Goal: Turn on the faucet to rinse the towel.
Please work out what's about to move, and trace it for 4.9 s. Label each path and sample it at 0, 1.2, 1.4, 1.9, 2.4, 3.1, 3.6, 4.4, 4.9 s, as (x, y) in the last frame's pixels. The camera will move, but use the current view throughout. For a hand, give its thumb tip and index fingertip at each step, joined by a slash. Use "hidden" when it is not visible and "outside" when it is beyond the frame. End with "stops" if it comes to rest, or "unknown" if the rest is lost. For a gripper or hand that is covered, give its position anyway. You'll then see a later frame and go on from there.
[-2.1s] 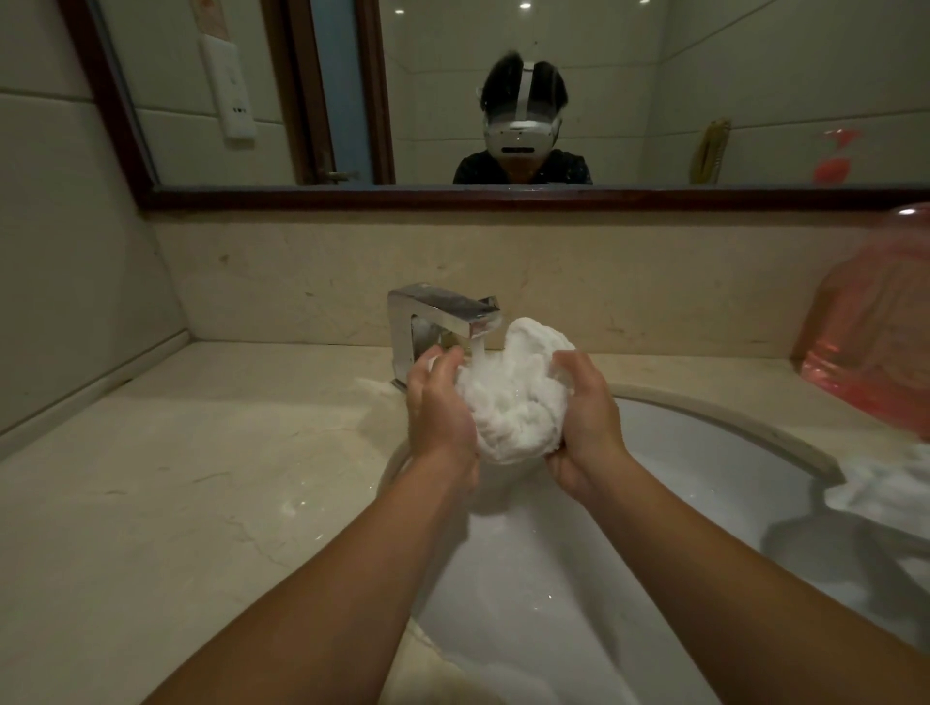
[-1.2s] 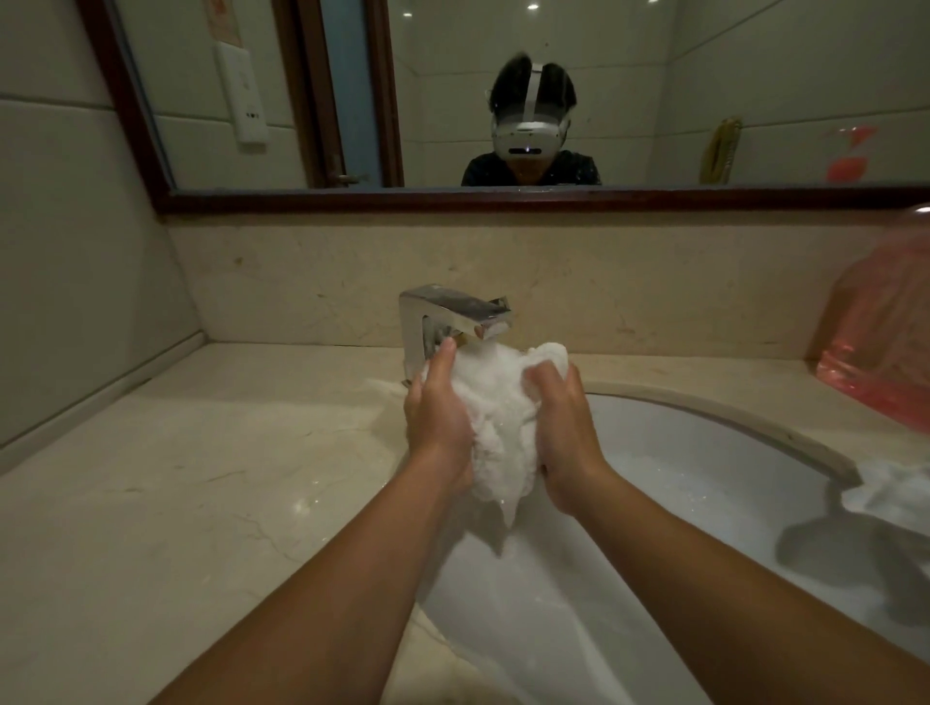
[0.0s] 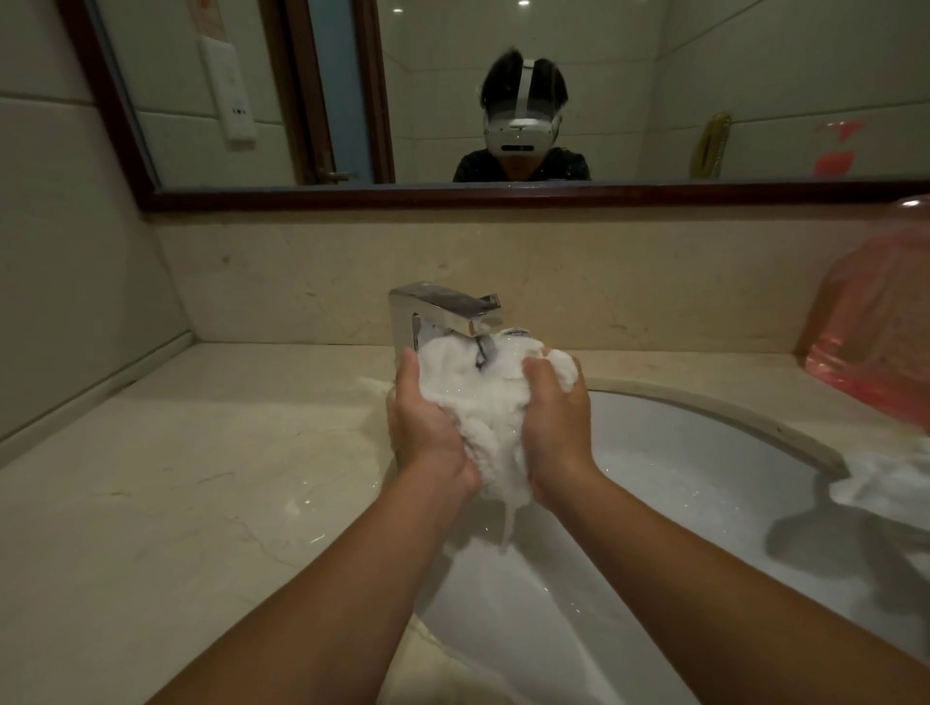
white towel: (490, 404) (522, 407) (516, 411) (499, 403) (499, 403) (499, 404) (505, 412) (489, 393) (506, 411)
left hand: (421, 336)/(455, 361) (475, 332)/(497, 370) (493, 324)/(518, 364) (439, 342)/(504, 345) (433, 341)/(503, 349) (441, 344)/(504, 356) (464, 345)/(497, 362) (461, 334)/(476, 361) (445, 346)/(499, 366)
right hand: (527, 360)/(521, 352) (574, 343)/(554, 364) (552, 354)/(535, 366) (538, 361)/(524, 351) (539, 351)/(524, 353) (538, 356)/(522, 361) (545, 341)/(530, 354) (516, 340)/(512, 358) (538, 358)/(514, 375)

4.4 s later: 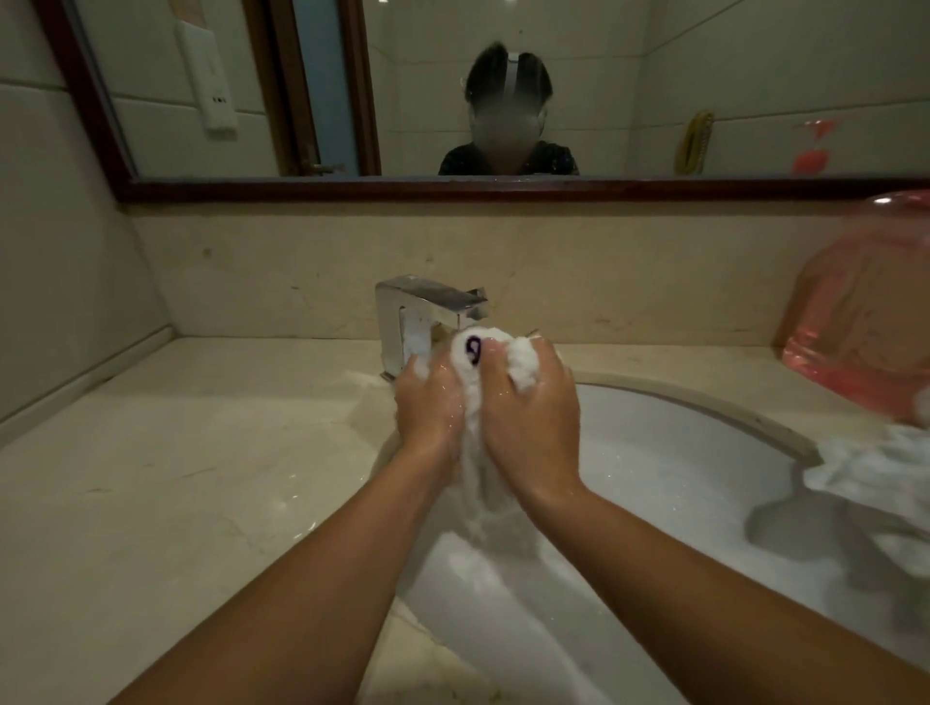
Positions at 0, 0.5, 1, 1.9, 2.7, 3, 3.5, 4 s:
white towel: (477, 385) (493, 404) (489, 403) (486, 422) (522, 401) (510, 398) (503, 382) (515, 382)
left hand: (449, 327)/(464, 354) (433, 339)/(486, 359) (446, 327)/(511, 340) (451, 335)/(472, 366) (487, 330)/(473, 364) (460, 336)/(508, 373) (426, 329)/(486, 349) (475, 331)/(503, 353)
right hand: (503, 332)/(499, 351) (525, 351)/(501, 368) (513, 365)/(500, 322) (514, 335)/(488, 361) (594, 338)/(559, 371) (564, 345)/(545, 364) (545, 330)/(517, 366) (545, 333)/(530, 359)

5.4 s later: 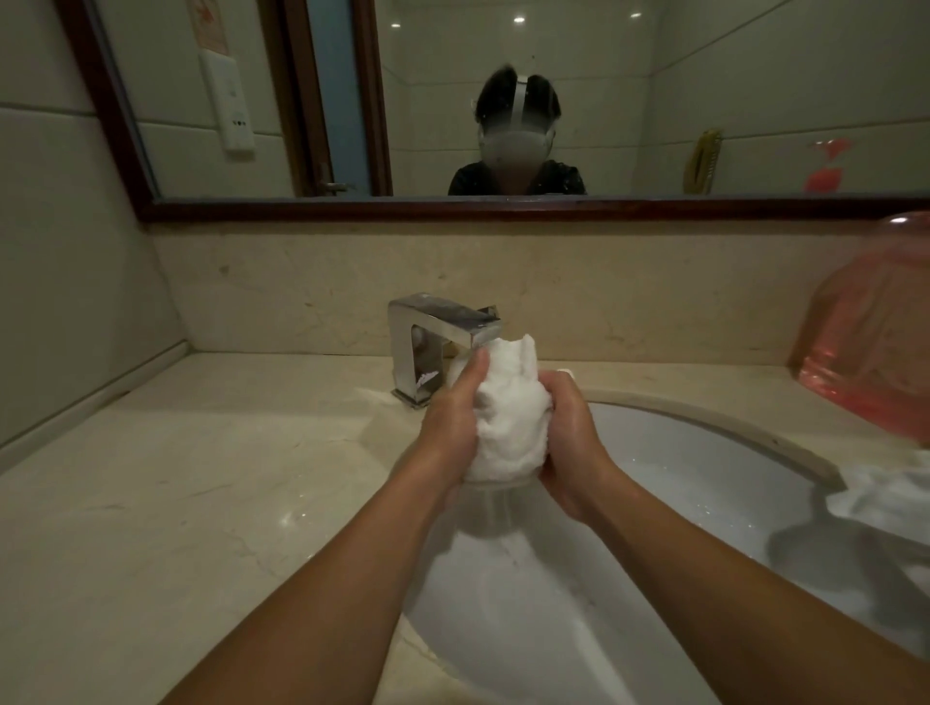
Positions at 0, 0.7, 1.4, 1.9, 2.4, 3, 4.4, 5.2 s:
white towel: (509, 414) (509, 422) (514, 445) (520, 443) (501, 430) (495, 419) (500, 436) (500, 440)
left hand: (495, 343)/(510, 370) (456, 343)/(492, 375) (508, 345)/(504, 373) (518, 351)/(501, 365) (479, 349)/(497, 376) (462, 354)/(503, 382) (469, 369)/(493, 387) (446, 356)/(494, 391)
right hand: (535, 371)/(499, 383) (532, 393)/(497, 404) (513, 363)/(492, 387) (543, 360)/(516, 394) (524, 355)/(528, 394) (537, 353)/(534, 353) (544, 351)/(515, 363) (534, 369)/(542, 365)

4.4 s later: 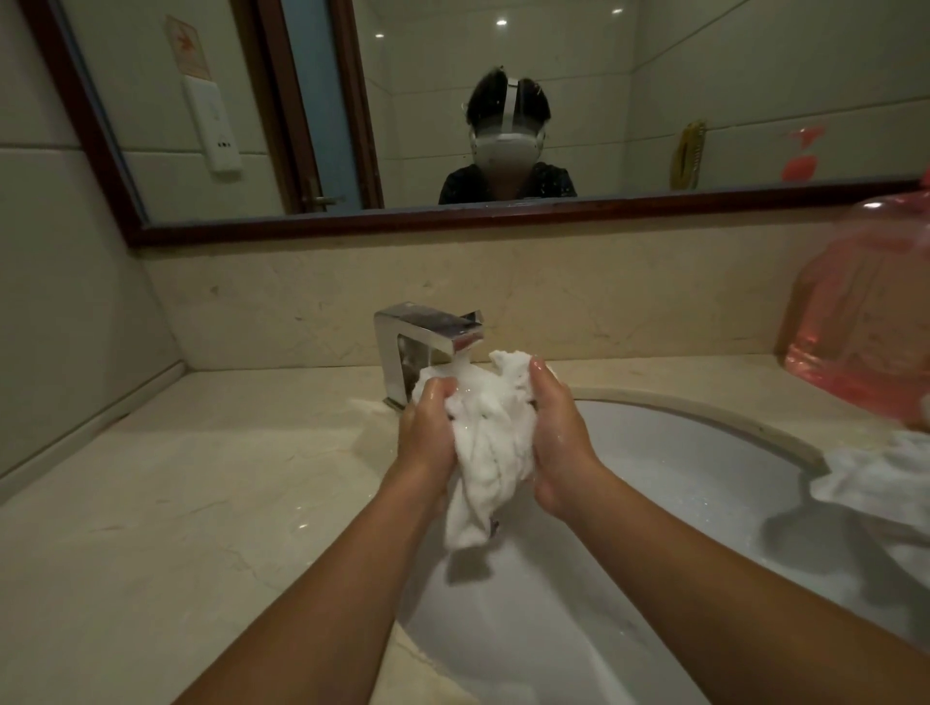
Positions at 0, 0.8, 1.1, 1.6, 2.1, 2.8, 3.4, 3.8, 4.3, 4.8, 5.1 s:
white towel: (488, 439) (490, 443) (489, 459) (498, 492) (510, 445) (498, 441) (494, 435) (494, 443) (469, 424) (492, 416) (497, 412)
left hand: (453, 375)/(479, 391) (432, 363)/(483, 394) (463, 358)/(486, 370) (468, 371)/(490, 407) (453, 354)/(510, 407) (451, 353)/(508, 396) (450, 358)/(519, 389) (458, 360)/(515, 388) (408, 369)/(454, 360) (437, 351)/(473, 381) (448, 363)/(499, 388)
right hand: (527, 353)/(501, 366) (519, 371)/(528, 366) (492, 365)/(479, 383) (528, 374)/(519, 418) (582, 360)/(553, 381) (526, 364)/(512, 383) (515, 363)/(532, 367) (513, 366)/(521, 361) (523, 362)/(475, 389) (541, 354)/(485, 378) (555, 348)/(498, 369)

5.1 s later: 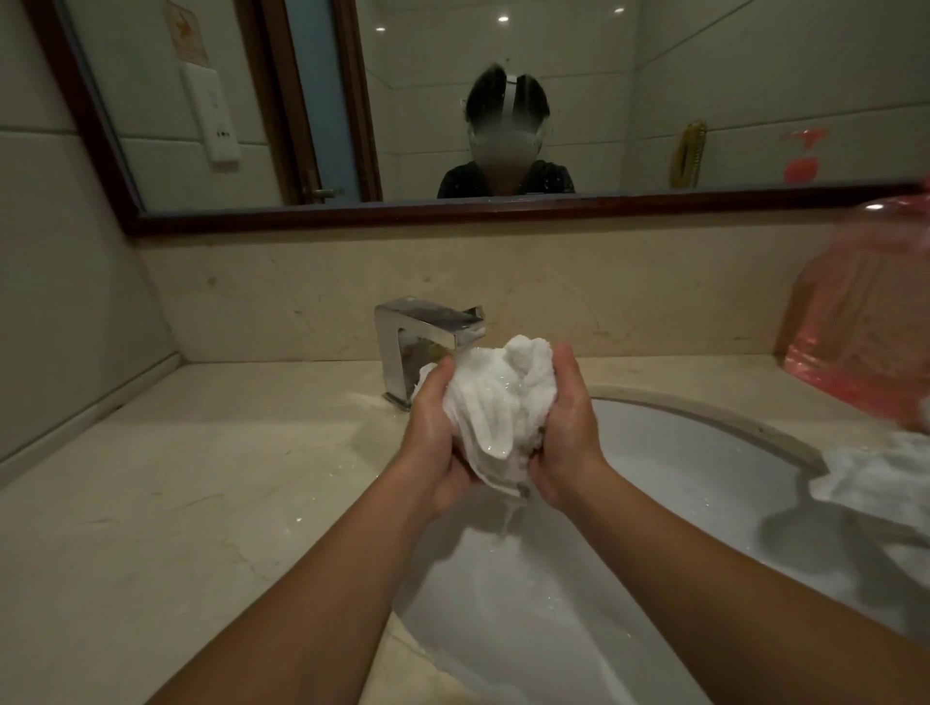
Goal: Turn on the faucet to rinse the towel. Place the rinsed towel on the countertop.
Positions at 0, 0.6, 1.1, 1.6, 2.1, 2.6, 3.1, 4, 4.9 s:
white towel: (497, 408) (471, 407) (479, 418) (497, 416) (508, 410) (515, 412) (487, 412) (490, 461) (534, 477)
left hand: (450, 358)/(500, 384) (415, 373)/(449, 375) (447, 368)/(460, 380) (477, 379)/(477, 369) (512, 352)/(497, 367) (495, 348)/(484, 362) (456, 371)/(476, 391) (440, 366)/(499, 419) (526, 367)/(499, 385)
right hand: (557, 344)/(499, 366) (544, 352)/(473, 379) (498, 361)/(481, 371) (528, 341)/(499, 376) (520, 338)/(516, 368) (540, 355)/(534, 366) (494, 347)/(520, 361) (511, 372)/(480, 405) (560, 377)/(535, 416)

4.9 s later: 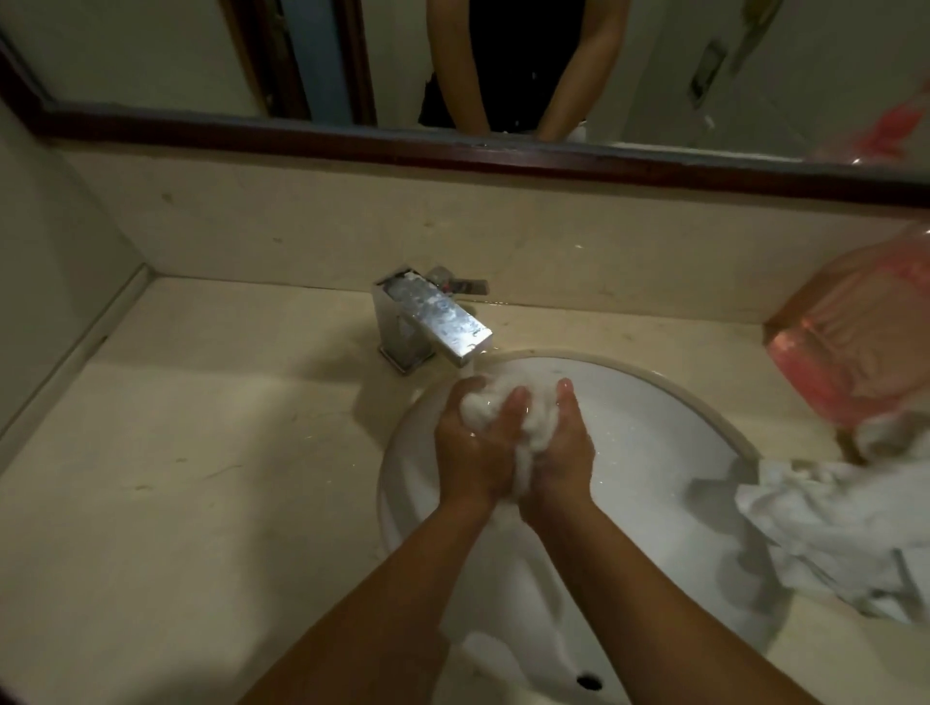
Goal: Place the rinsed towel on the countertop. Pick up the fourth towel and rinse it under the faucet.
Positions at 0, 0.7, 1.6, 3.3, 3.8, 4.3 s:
white towel: (514, 419) (294, 391) (291, 403) stops
white towel: (840, 531) (840, 531) (840, 531) (718, 380) (494, 443) (477, 440)
left hand: (526, 385)/(497, 387) (253, 322)/(235, 324) (862, 435)/(832, 448) (680, 320)/(675, 336) (445, 367)/(479, 392) (459, 362)/(467, 384)
right hand: (556, 379)/(525, 401) (324, 294)/(340, 336) (896, 467)/(876, 450) (797, 375)/(815, 372) (537, 382)/(528, 383) (508, 389)/(513, 377)

